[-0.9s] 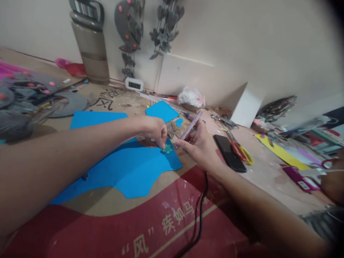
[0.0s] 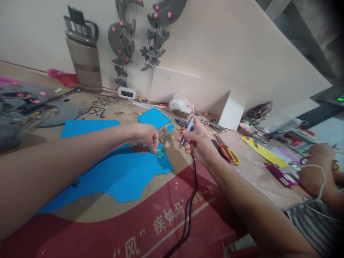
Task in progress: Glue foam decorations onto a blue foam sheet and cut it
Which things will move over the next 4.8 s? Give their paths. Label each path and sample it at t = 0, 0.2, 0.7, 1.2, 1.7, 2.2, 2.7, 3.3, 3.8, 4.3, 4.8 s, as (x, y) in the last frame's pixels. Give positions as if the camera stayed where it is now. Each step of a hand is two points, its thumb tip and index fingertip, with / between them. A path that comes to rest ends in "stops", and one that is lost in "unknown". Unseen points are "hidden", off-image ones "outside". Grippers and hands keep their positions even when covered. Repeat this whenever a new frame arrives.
purple pen: (187, 132) (186, 131) (186, 131) (184, 133) (183, 132) (182, 134) (185, 132) (185, 136) (187, 132) (184, 133) (180, 138)
right hand: (181, 131)/(186, 116) (182, 131)/(191, 114) (179, 134)/(192, 112) (177, 134)/(189, 117) (175, 137)/(190, 112) (174, 138)/(188, 114) (176, 136)/(191, 112) (177, 135)/(186, 115) (179, 131)/(193, 111) (178, 133)/(185, 116) (171, 138)/(169, 143)

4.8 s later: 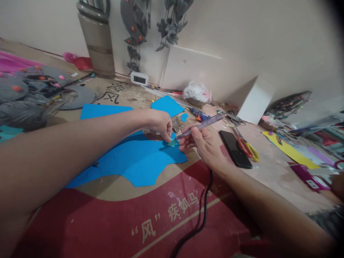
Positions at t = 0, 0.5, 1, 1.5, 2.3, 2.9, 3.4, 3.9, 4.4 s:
purple pen: (199, 127) (194, 135) (194, 135) (193, 135) (194, 134) (195, 134) (196, 133) (200, 131) (193, 133)
right hand: (190, 127)/(184, 133) (177, 140)/(178, 144) (176, 141)/(177, 144) (175, 140)/(178, 144) (176, 139)/(179, 144) (175, 139)/(180, 144) (177, 139)/(181, 144) (180, 136)/(182, 140) (173, 137)/(176, 143)

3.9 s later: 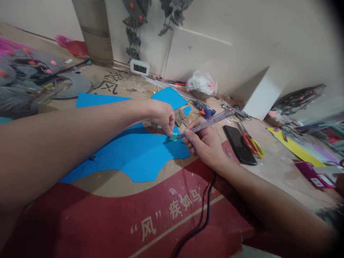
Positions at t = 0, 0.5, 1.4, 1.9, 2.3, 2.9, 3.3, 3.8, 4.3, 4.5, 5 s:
purple pen: (205, 125) (197, 126) (196, 125) (196, 126) (197, 126) (207, 128) (203, 130) (202, 130) (201, 129) (202, 129) (197, 122)
left hand: (172, 138)/(169, 133) (170, 136)/(168, 133) (169, 136)/(169, 132) (171, 136)/(168, 133) (171, 136)/(168, 132) (171, 137)/(169, 133) (171, 137)/(168, 133) (180, 162)/(173, 158) (197, 191)/(181, 156) (197, 193)/(181, 156) (193, 190)/(182, 153)
right hand: (184, 130)/(185, 134) (176, 130)/(179, 137) (175, 131)/(177, 137) (175, 132)/(177, 137) (176, 132)/(180, 137) (186, 127)/(186, 130) (184, 130)/(183, 133) (186, 130)/(184, 133) (185, 129)/(184, 132) (185, 129)/(183, 132) (179, 128)/(180, 132)

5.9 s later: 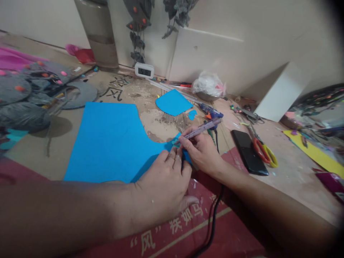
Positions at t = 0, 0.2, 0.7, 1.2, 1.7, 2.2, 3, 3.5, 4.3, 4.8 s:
purple pen: (198, 131) (198, 131) (197, 130) (196, 130) (213, 127) (214, 127) (221, 125) (223, 127) (221, 131) (221, 129)
small green foam star: (176, 143) (176, 143) (176, 143) (177, 144) (177, 144) (168, 144) (152, 144) (156, 145) (168, 154) (173, 149)
left hand: (196, 198)/(186, 162) (195, 199)/(185, 162) (194, 197)/(186, 161) (195, 197)/(186, 162) (195, 195)/(185, 163) (177, 166)/(167, 165) (148, 137)/(146, 135) (150, 154)/(155, 145) (161, 161)/(167, 158) (158, 151)/(170, 149)
right hand: (180, 137)/(181, 142) (180, 136)/(180, 141) (178, 135)/(179, 140) (179, 133)/(179, 139) (191, 125)/(192, 128) (196, 123)/(195, 126) (208, 117)/(205, 123) (206, 121)/(205, 124) (204, 127)/(197, 132) (205, 125)/(198, 129)

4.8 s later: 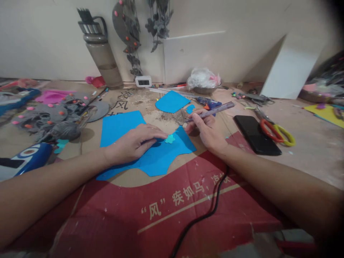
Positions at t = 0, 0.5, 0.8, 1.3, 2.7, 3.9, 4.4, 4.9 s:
purple pen: (210, 113) (208, 114) (208, 114) (207, 114) (194, 148) (203, 110) (199, 111) (195, 110)
small green foam star: (170, 138) (161, 141) (157, 148) (156, 148) (157, 146) (163, 140) stops
left hand: (157, 140)/(168, 139) (155, 148)/(161, 146) (147, 150)/(153, 151) (148, 158)/(156, 155) (151, 158)/(156, 152) (156, 149)/(161, 144) (150, 134)/(155, 136) (158, 152)/(164, 147)
right hand: (192, 112)/(191, 119) (190, 113)/(189, 121) (190, 114)/(189, 121) (190, 114)/(189, 120) (175, 147)/(169, 146) (192, 101)/(186, 109) (189, 102)/(182, 112) (180, 109)/(176, 119)

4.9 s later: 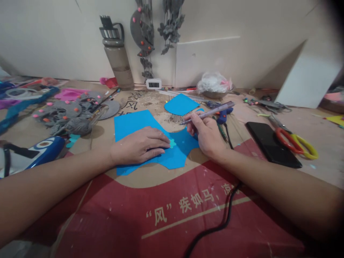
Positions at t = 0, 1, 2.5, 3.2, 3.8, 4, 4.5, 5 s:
purple pen: (207, 113) (194, 123) (193, 124) stops
right hand: (191, 111)/(186, 121) (178, 130)/(182, 141) (177, 132)/(183, 143) (178, 131)/(183, 141) (178, 133)/(183, 142) (177, 134)/(183, 142) (175, 135)/(182, 145) (175, 137)/(181, 146)

